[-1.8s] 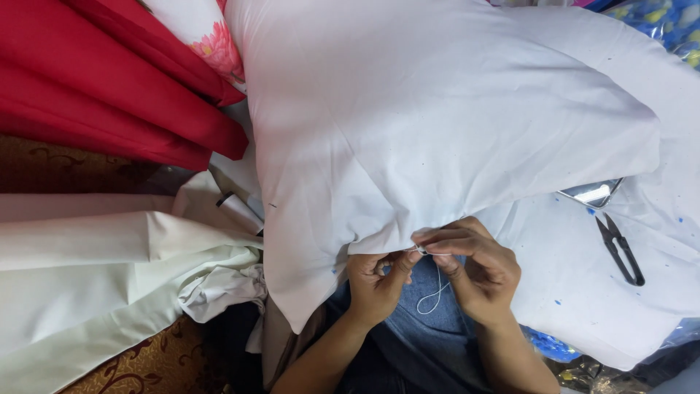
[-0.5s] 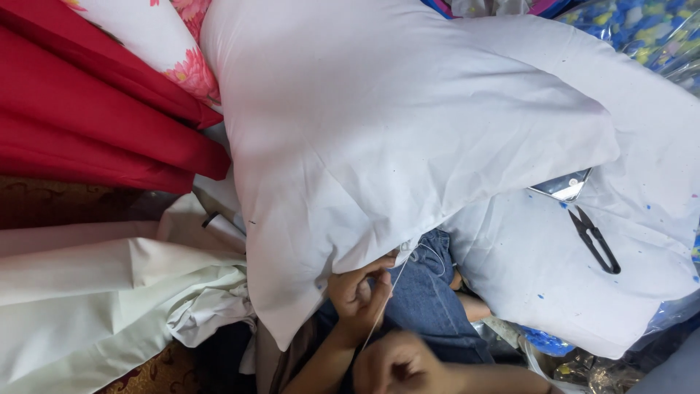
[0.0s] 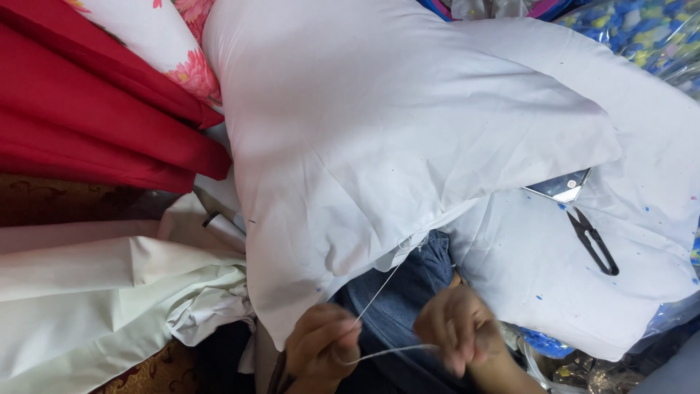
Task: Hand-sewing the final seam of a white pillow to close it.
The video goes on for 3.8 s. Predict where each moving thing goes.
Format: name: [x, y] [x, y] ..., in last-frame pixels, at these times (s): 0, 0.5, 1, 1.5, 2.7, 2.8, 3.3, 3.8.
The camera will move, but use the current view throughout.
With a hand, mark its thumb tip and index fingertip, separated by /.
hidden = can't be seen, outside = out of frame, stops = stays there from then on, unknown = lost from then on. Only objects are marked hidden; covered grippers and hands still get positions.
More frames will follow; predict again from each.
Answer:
sewing needle with white thread: [435, 347] [441, 345] [448, 343] [454, 340] [487, 254] [495, 253] hidden hidden
left hand: [356, 340]/[353, 327] [354, 341]/[375, 342] [382, 332]/[379, 318] [359, 295]/[377, 285] [382, 261]/[376, 258] [382, 257]/[383, 249] [404, 273]/[386, 267] [429, 275]/[424, 273]
right hand: [464, 360]/[461, 356] outside/[395, 386] [415, 386]/outside [447, 356]/[443, 350] [508, 253]/[493, 251] [522, 245]/[508, 244] [567, 150]/[586, 197] [656, 76]/[652, 104]

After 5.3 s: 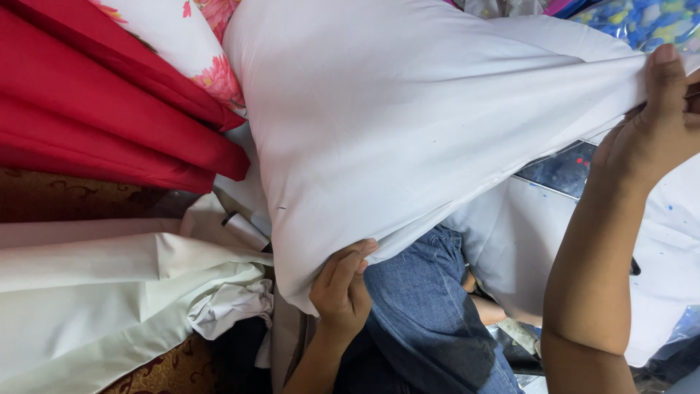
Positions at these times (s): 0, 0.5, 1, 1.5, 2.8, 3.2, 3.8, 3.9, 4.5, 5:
white pillow with open seam: [392, 123] [390, 124] [387, 127] [407, 119] [388, 136] [384, 131] [384, 121] [394, 116] [400, 110] [396, 110]
sewing needle with white thread: hidden hidden hidden hidden hidden hidden [468, 219] [471, 205] [480, 207] [482, 210]
left hand: [360, 259]/[370, 248] [349, 290]/[329, 290] outside/[618, 391] [437, 318]/[392, 301] [338, 315]/[344, 315] [350, 315]/[337, 307] [345, 289]/[354, 284] [340, 289]/[356, 287] [356, 279]/[361, 281] [343, 290]/[351, 292]
right hand: [671, 52]/[668, 99] [670, 49]/[671, 88] [655, 65]/[650, 122] [663, 38]/[669, 90] unknown

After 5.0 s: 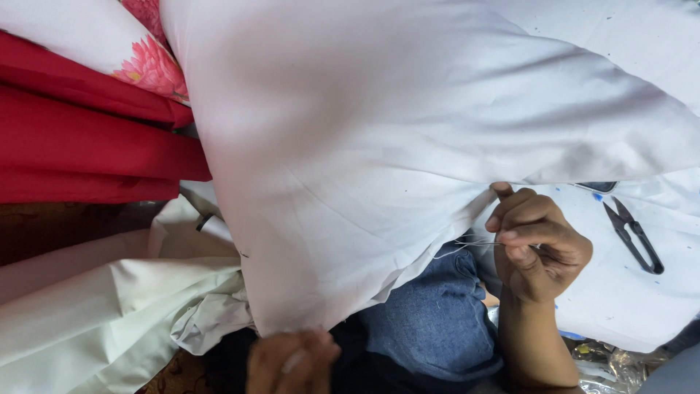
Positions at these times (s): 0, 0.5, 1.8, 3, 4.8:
white pillow with open seam: [372, 123] [376, 125] [354, 86] [370, 137] [397, 92]
sewing needle with white thread: [487, 244] [481, 230] [508, 254] [442, 279] hidden
left hand: [322, 344]/[332, 347] [435, 351]/[393, 278] [303, 280]/[325, 243] [385, 276]/[385, 313] unknown
right hand: [512, 246]/[504, 239] [523, 251]/[497, 236] [555, 285]/[508, 257] [469, 295]/[465, 284] outside

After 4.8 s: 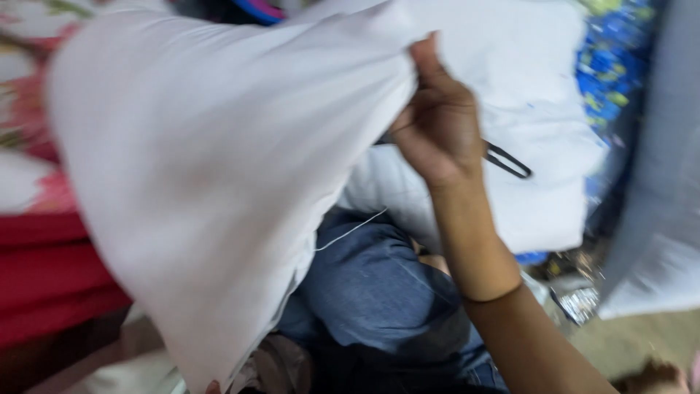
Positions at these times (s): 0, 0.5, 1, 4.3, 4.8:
white pillow with open seam: [224, 164] [249, 223] [232, 201] [245, 212] [233, 203]
right hand: [425, 47]/[422, 34] [447, 36]/[429, 51] [555, 181]/[551, 180] [512, 76]/[487, 63] outside/[448, 30]

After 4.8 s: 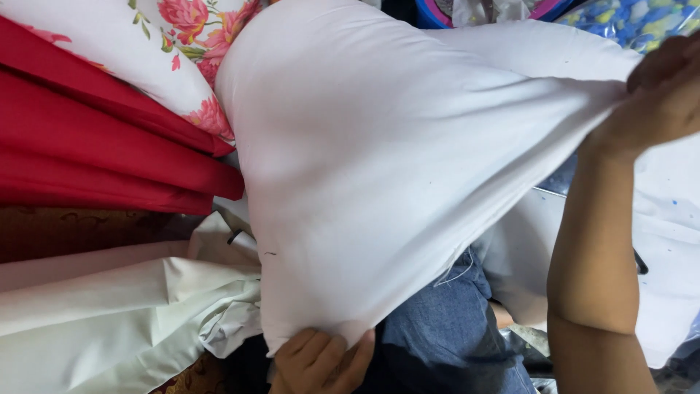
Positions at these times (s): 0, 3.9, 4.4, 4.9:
sewing needle with white thread: hidden [402, 296] [432, 318] [423, 316]
left hand: [361, 334]/[375, 339] outside [383, 364]/[353, 335] [405, 322]/[408, 307]
right hand: outside/[663, 85] [412, 305]/[407, 288] [440, 328]/[438, 332] [441, 309]/[438, 312]

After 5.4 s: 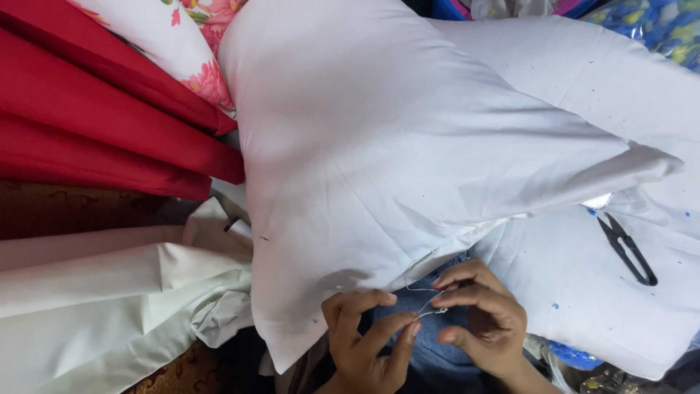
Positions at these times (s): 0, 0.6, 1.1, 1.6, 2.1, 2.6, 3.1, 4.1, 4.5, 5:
white pillow with open seam: [388, 153] [388, 153] [388, 153] [388, 153] [388, 153] [372, 147] [370, 154] [366, 157] [367, 157] [371, 154]
sewing needle with white thread: [431, 313] [432, 320] [446, 310] [459, 294] [471, 280] [447, 254] [436, 253] [431, 254] [429, 252] [427, 250]
left hand: [415, 320]/[415, 317] [425, 334]/[421, 311] [412, 312]/[415, 314] [379, 350]/[366, 350] [387, 338]/[361, 340] [318, 307]/[326, 313] [296, 327]/[311, 330] [294, 329]/[310, 336] [299, 329]/[313, 337] [300, 332]/[313, 336]
right hand: [438, 336]/[435, 302] [437, 320]/[434, 312] [455, 311]/[451, 306] unknown

